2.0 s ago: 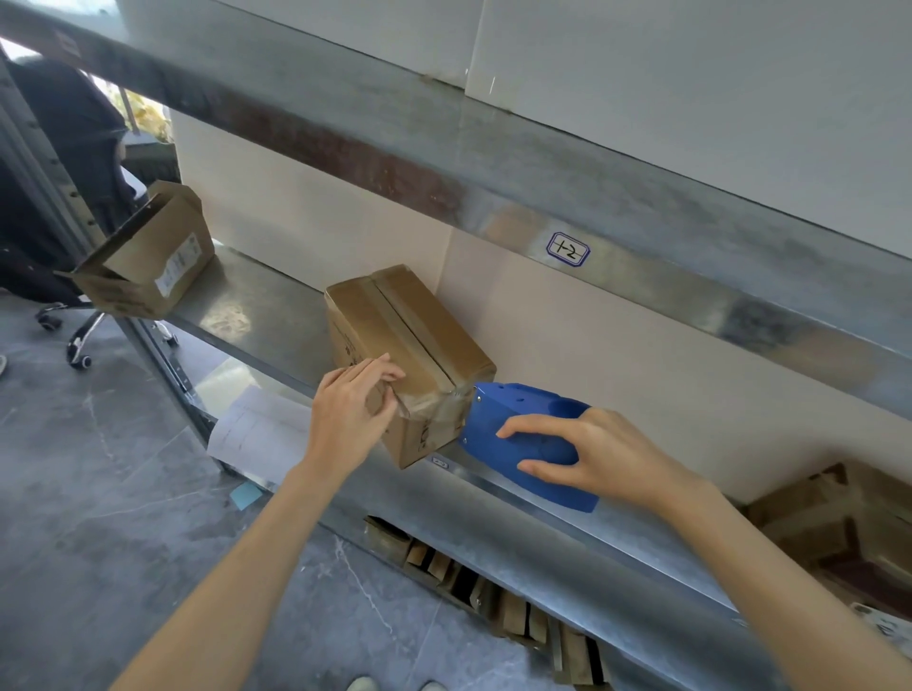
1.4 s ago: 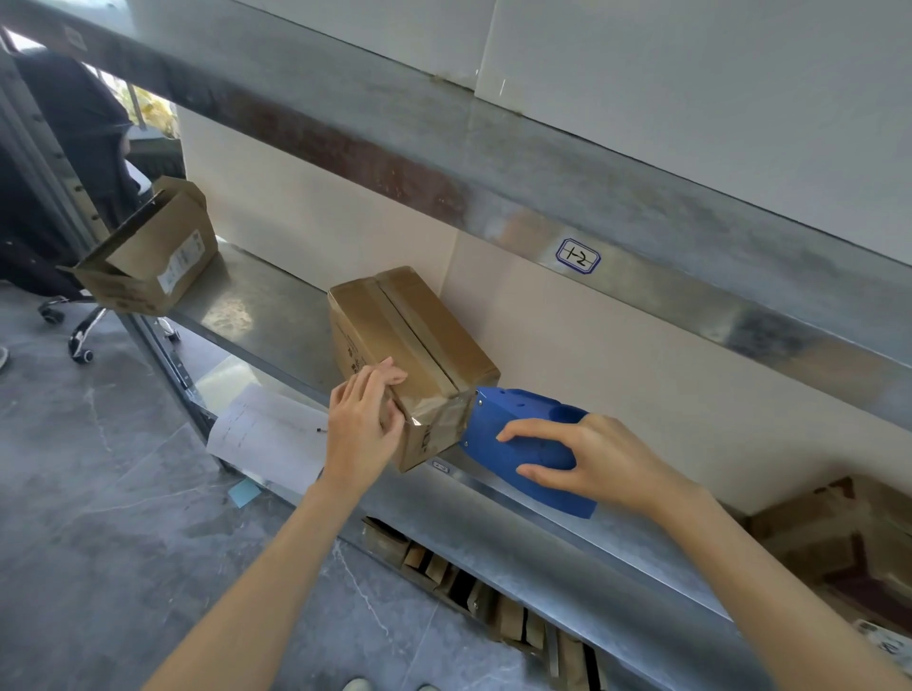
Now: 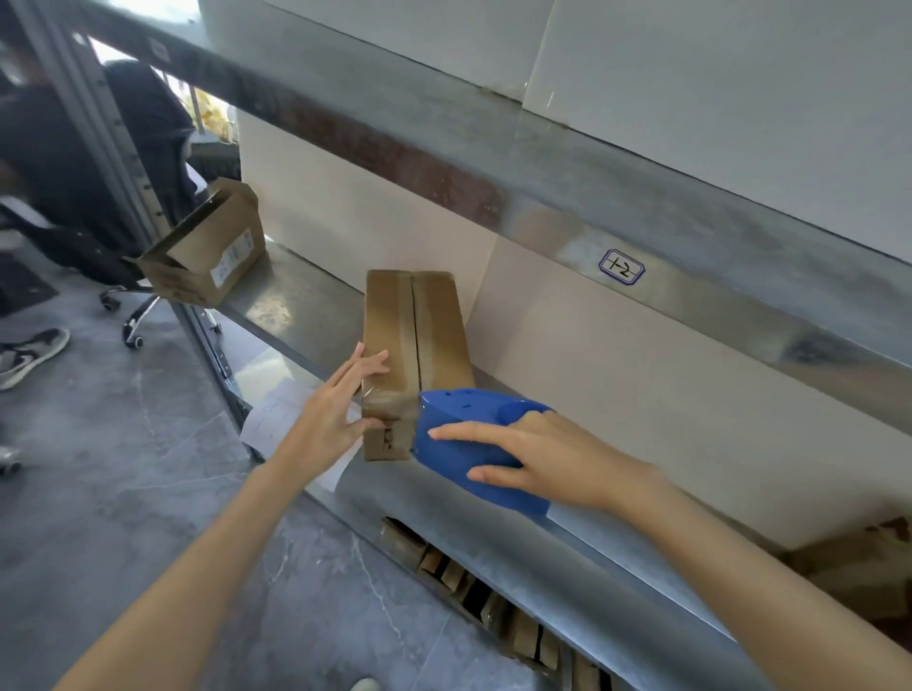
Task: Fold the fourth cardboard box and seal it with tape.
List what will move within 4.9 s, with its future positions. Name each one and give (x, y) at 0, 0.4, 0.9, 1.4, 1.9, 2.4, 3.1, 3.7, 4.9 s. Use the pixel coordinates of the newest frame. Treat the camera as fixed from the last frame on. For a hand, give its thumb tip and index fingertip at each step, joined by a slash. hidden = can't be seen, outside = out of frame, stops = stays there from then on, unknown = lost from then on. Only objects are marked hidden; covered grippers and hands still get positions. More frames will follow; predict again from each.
blue tape dispenser: (482, 447) (487, 429) (581, 410) (590, 409) (562, 404) (534, 394) (537, 411) (540, 414) (554, 412)
left hand: (384, 423)/(388, 372) (394, 422)/(391, 371) (400, 415)/(395, 367) (399, 414)/(395, 369) (399, 417)/(394, 367) (400, 419)/(393, 369) (414, 422)/(405, 372) (413, 421)/(406, 372) (410, 392)/(410, 373)
right hand: (471, 457)/(435, 423) (477, 447)/(446, 412) (556, 438)/(527, 406) (574, 432)/(543, 401) (540, 417)/(515, 388) (508, 415)/(487, 378) (521, 434)/(516, 400) (522, 440)/(529, 390) (450, 383)/(453, 333)

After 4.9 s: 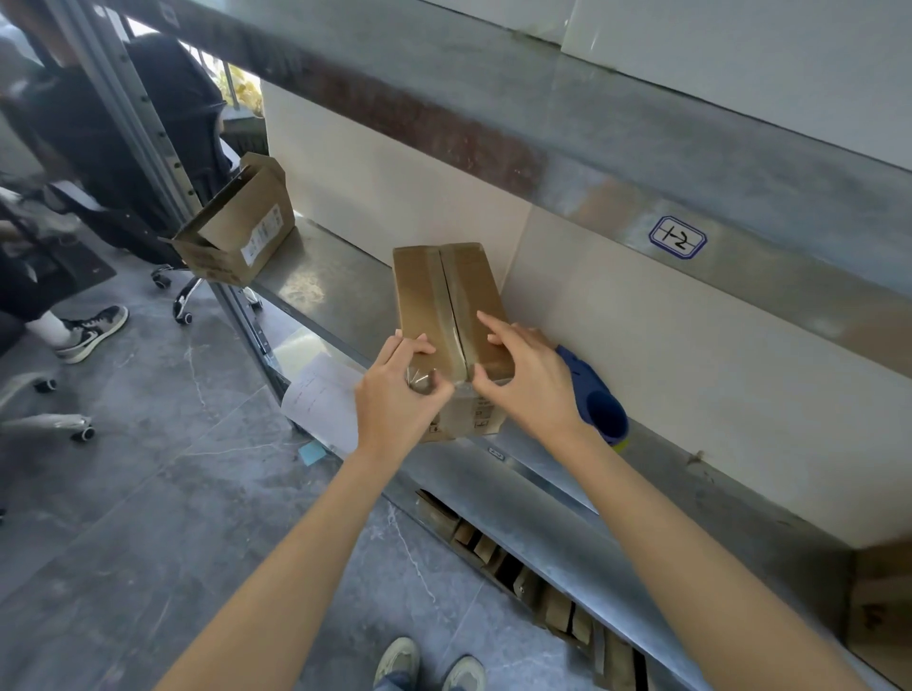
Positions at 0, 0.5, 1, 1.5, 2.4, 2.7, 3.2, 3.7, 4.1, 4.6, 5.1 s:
left hand: (436, 375)/(436, 355) (415, 369)/(437, 351) (415, 370)/(436, 351) (404, 378)/(432, 352) (416, 368)/(434, 351) (445, 396)/(433, 352) (454, 381)/(430, 349) (459, 383)/(430, 350) (441, 389)/(430, 351) (422, 399)/(426, 353) (437, 399)/(438, 348)
right hand: (478, 365)/(482, 312) (511, 360)/(499, 309) (528, 356)/(501, 314) (527, 359)/(498, 323) (518, 354)/(496, 324) (487, 387)/(494, 327) (472, 386)/(490, 329) (467, 385)/(486, 332) (494, 388)/(490, 336) (512, 390)/(490, 337) (517, 378)/(492, 332)

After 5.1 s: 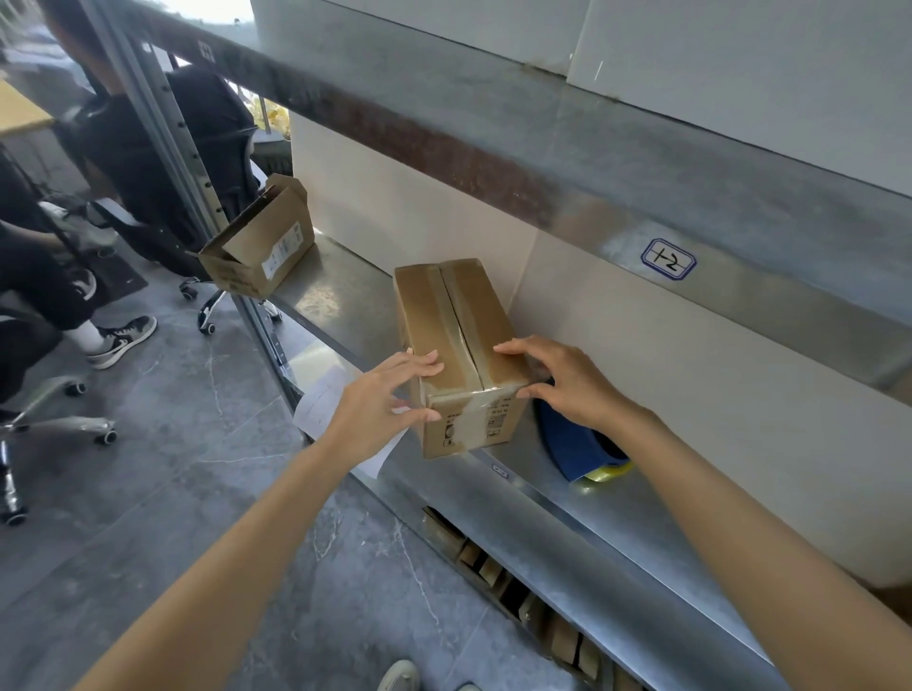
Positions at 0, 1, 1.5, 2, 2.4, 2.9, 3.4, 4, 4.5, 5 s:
brown cardboard box with black print: (460, 355) (447, 347) (435, 343) (440, 343) (443, 343) (438, 340) (431, 340) (408, 313) (555, 386) (817, 535)
left hand: (439, 412)/(441, 362) (409, 335)/(425, 295) (414, 302)/(414, 282) (424, 314)/(426, 269) (424, 312)/(427, 276) (409, 306)/(407, 274) (390, 341)/(393, 279) (363, 300)/(377, 228) (451, 335)/(486, 260) (672, 454)/(674, 365)
right hand: (520, 395)/(496, 348) (489, 395)/(503, 346) (492, 329)/(517, 329) (474, 330)/(510, 307) (475, 338)/(514, 315) (479, 333)/(520, 325) (456, 353)/(516, 333) (419, 353)/(499, 320) (575, 448)/(675, 412) (874, 615)/outside

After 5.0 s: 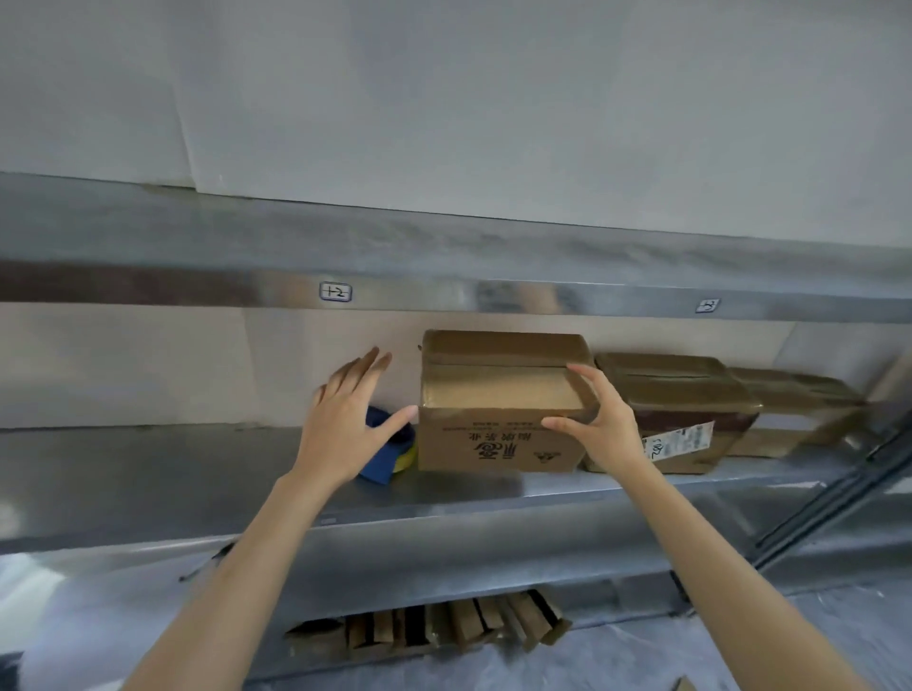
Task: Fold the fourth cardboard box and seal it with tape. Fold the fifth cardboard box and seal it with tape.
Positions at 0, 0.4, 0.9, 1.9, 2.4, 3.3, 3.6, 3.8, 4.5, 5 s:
brown cardboard box with black print: (506, 400) (515, 421) stops
small cardboard box with white label: outside outside outside outside outside outside outside outside outside (97, 468)
left hand: (414, 405)/(389, 353) (448, 406)/(417, 370) (456, 398)/(426, 362) (406, 433)/(374, 386) (125, 477)/(86, 424) outside outside outside outside outside
right hand: (542, 420)/(568, 367) (555, 430)/(573, 384) (559, 428)/(573, 390) (523, 408)/(533, 370) (287, 424)/(311, 365) outside outside outside outside (43, 482)/(83, 454)

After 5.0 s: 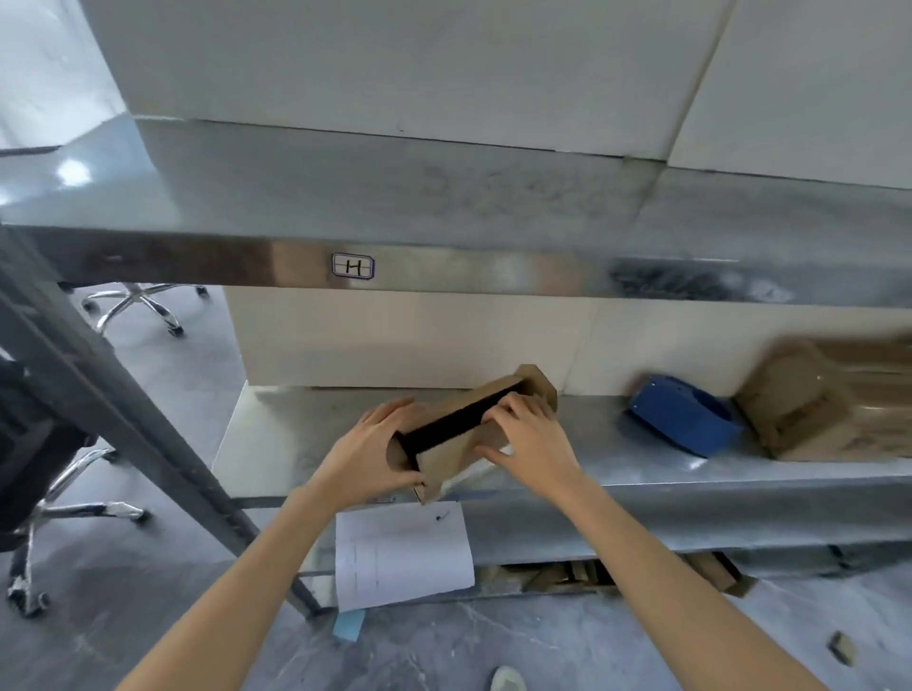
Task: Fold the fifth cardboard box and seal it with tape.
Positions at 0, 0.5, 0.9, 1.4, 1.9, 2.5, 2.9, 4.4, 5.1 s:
small cardboard box with white label: (470, 432) (483, 426) (492, 435) (498, 439) (511, 433) (510, 439) (512, 438) (543, 426) (537, 427)
left hand: (428, 474)/(421, 400) (454, 432)/(423, 389) (465, 410)/(440, 386) (466, 420)/(449, 389) (481, 442)/(471, 397) (489, 439)/(461, 399) (494, 436)/(488, 414) (554, 426)/(539, 390) (555, 430)/(541, 394)
right hand: (475, 449)/(488, 423) (519, 426)/(517, 404) (547, 430)/(537, 415) (571, 412)/(562, 403) (565, 404)/(561, 386) (567, 439)/(559, 401) (576, 425)/(570, 403) (672, 401)/(676, 378) (676, 428)/(669, 377)

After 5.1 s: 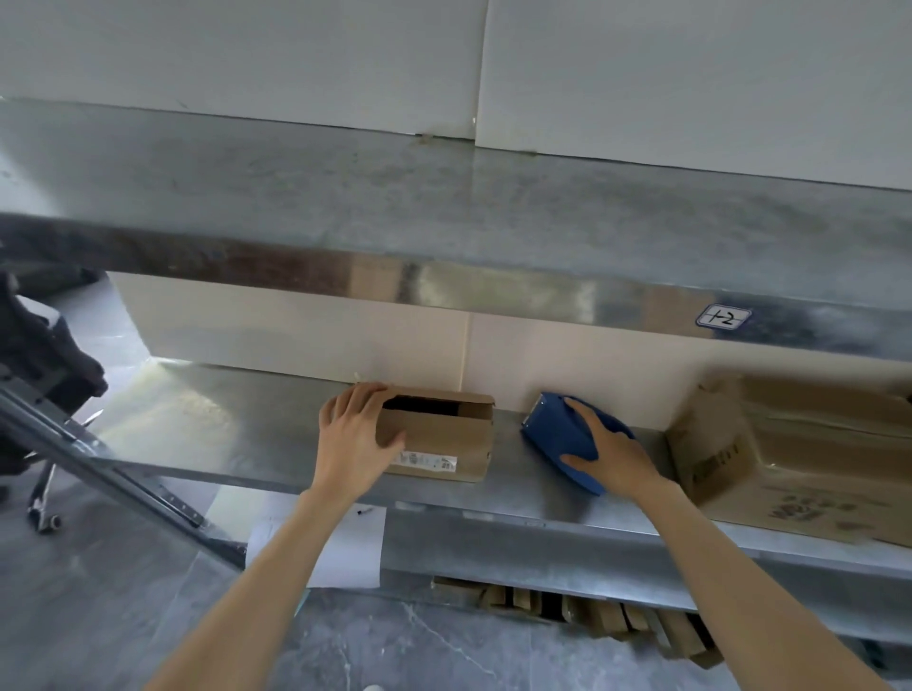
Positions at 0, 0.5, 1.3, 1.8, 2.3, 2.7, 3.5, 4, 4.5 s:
blue tape dispenser: (576, 440) (544, 418) (530, 421) (397, 418) (391, 423) (397, 422) (396, 417) (371, 420) (370, 438)
small cardboard box with white label: (428, 433) (415, 429) (378, 424) (343, 445) (343, 449) (350, 450) (348, 439) (314, 450) (314, 450)
left hand: (400, 438)/(392, 397) (377, 432)/(371, 384) (371, 430)/(374, 409) (363, 446)/(361, 417) (359, 447)/(360, 417) (365, 451)/(361, 417) (368, 443)/(365, 411) (340, 395)/(358, 374) (340, 417)/(376, 398)
right hand: (562, 456)/(569, 397) (535, 436)/(539, 374) (526, 427)/(552, 374) (408, 427)/(414, 372) (405, 436)/(392, 385) (405, 433)/(386, 400) (396, 429)/(388, 406) (386, 434)/(368, 409) (382, 457)/(363, 428)

